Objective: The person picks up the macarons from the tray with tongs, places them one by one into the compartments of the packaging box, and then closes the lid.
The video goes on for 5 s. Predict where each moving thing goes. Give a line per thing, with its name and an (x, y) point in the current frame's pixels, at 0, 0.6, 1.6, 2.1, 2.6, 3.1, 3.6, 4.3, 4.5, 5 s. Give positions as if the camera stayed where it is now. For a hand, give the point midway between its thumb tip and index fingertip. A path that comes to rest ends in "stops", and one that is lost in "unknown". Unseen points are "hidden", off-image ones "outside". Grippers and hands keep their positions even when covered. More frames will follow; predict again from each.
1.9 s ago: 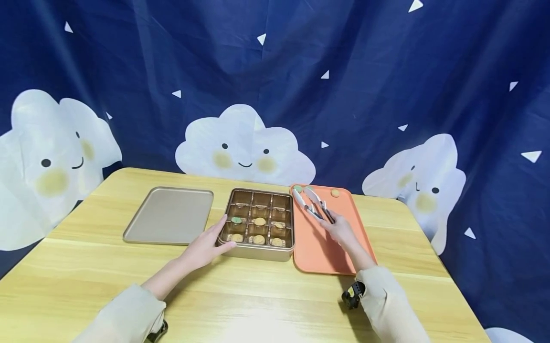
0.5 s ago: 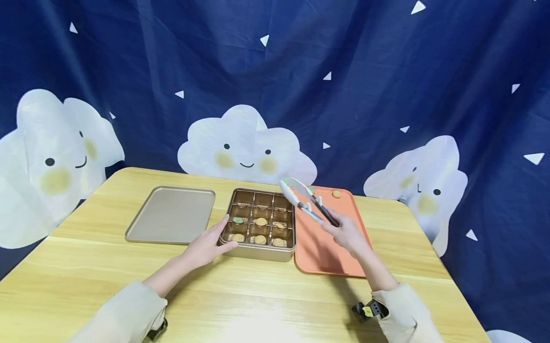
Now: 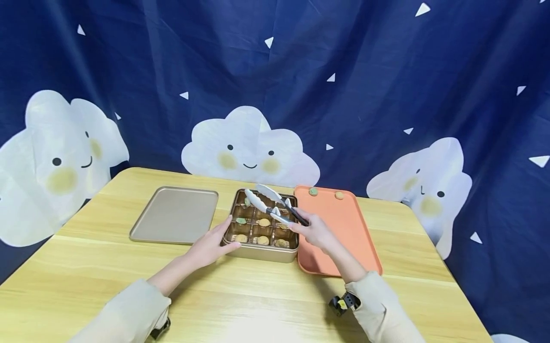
metal tongs with white tips: (279, 207) (324, 201) (329, 206) (331, 209) (329, 209) (298, 211) (309, 206) (347, 208) (352, 212) (355, 212)
green macaron: (313, 191) (313, 191) (313, 191) (314, 193) (306, 186) (272, 191) (266, 206) stops
right hand: (290, 216) (329, 209) (337, 213) (336, 215) (339, 219) (308, 220) (317, 214) (353, 220) (358, 222) (359, 223)

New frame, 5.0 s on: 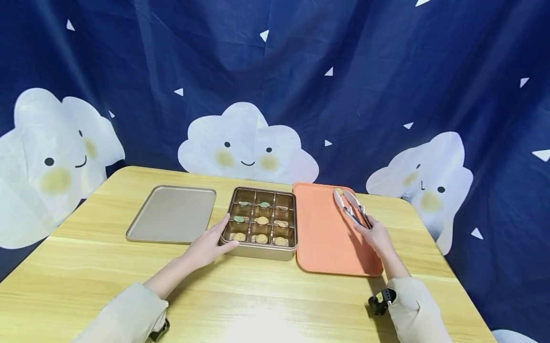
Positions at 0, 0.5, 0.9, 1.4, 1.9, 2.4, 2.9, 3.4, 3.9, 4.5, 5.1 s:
metal tongs with white tips: (354, 210) (353, 210) (330, 212) (315, 217) (331, 214) (369, 212) (390, 221) (391, 227) (391, 230) (391, 234) (392, 235)
yellow macaron: (339, 191) (337, 192) (306, 190) (287, 197) (283, 208) stops
right hand: (359, 221) (359, 220) (341, 223) (329, 227) (345, 226) (376, 224) (393, 234) (395, 240) (396, 249) (401, 237) (371, 225)

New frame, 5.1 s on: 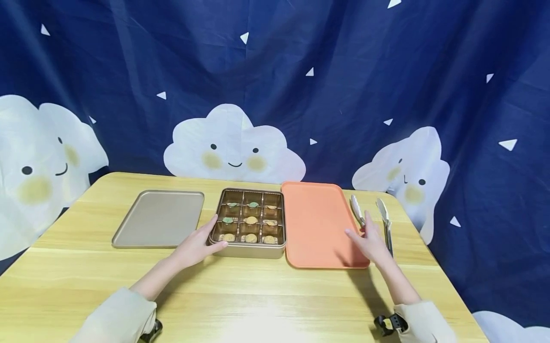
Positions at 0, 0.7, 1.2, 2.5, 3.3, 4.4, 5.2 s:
square metal box lid: (160, 218) (160, 218) (160, 218) (160, 219) (163, 222) (152, 210) (199, 188)
right hand: (357, 220) (274, 221) (218, 231) (180, 232) (183, 241) (183, 228) (238, 210)

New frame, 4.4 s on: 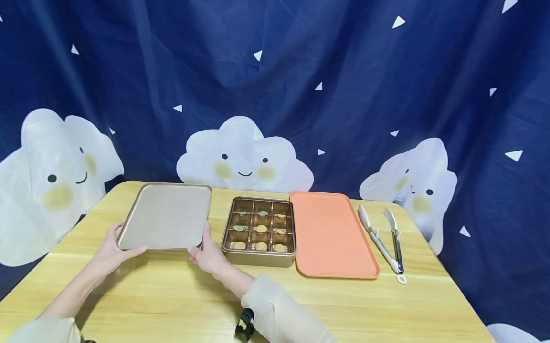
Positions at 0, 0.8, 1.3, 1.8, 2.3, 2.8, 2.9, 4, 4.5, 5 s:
square metal box lid: (167, 216) (214, 195) (238, 200) (253, 201) (258, 201) (260, 204) (260, 205) (263, 201) (261, 196) (256, 200)
left hand: (131, 236) (175, 213) (198, 214) (213, 216) (220, 211) (216, 203) (216, 203) (217, 199) (209, 195) (212, 198)
right hand: (196, 234) (251, 216) (277, 222) (291, 215) (300, 203) (301, 205) (300, 205) (301, 204) (313, 198) (305, 204)

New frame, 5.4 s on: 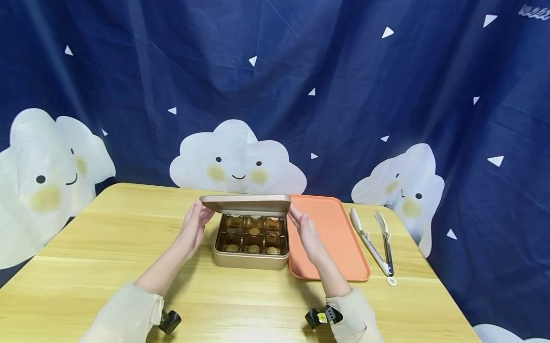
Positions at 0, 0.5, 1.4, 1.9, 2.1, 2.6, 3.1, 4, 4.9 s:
square metal box lid: (247, 204) (255, 207) (256, 211) (255, 216) (255, 219) (254, 222) stops
left hand: (203, 198) (216, 206) (220, 211) (223, 222) (224, 226) (222, 230) stops
right hand: (294, 206) (295, 209) (292, 220) (288, 227) (287, 230) (285, 234) (284, 236) stops

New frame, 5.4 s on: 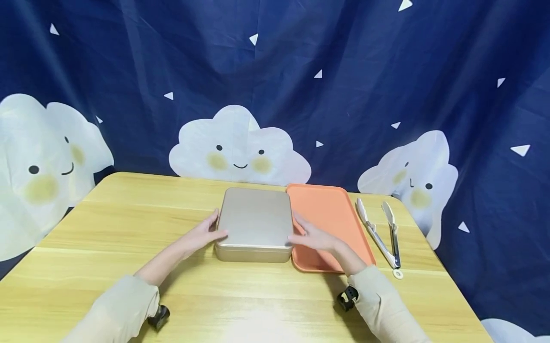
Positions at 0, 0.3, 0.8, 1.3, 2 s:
left hand: (220, 217) (234, 202) (245, 210) (244, 212) unknown
right hand: (289, 222) (279, 206) unknown

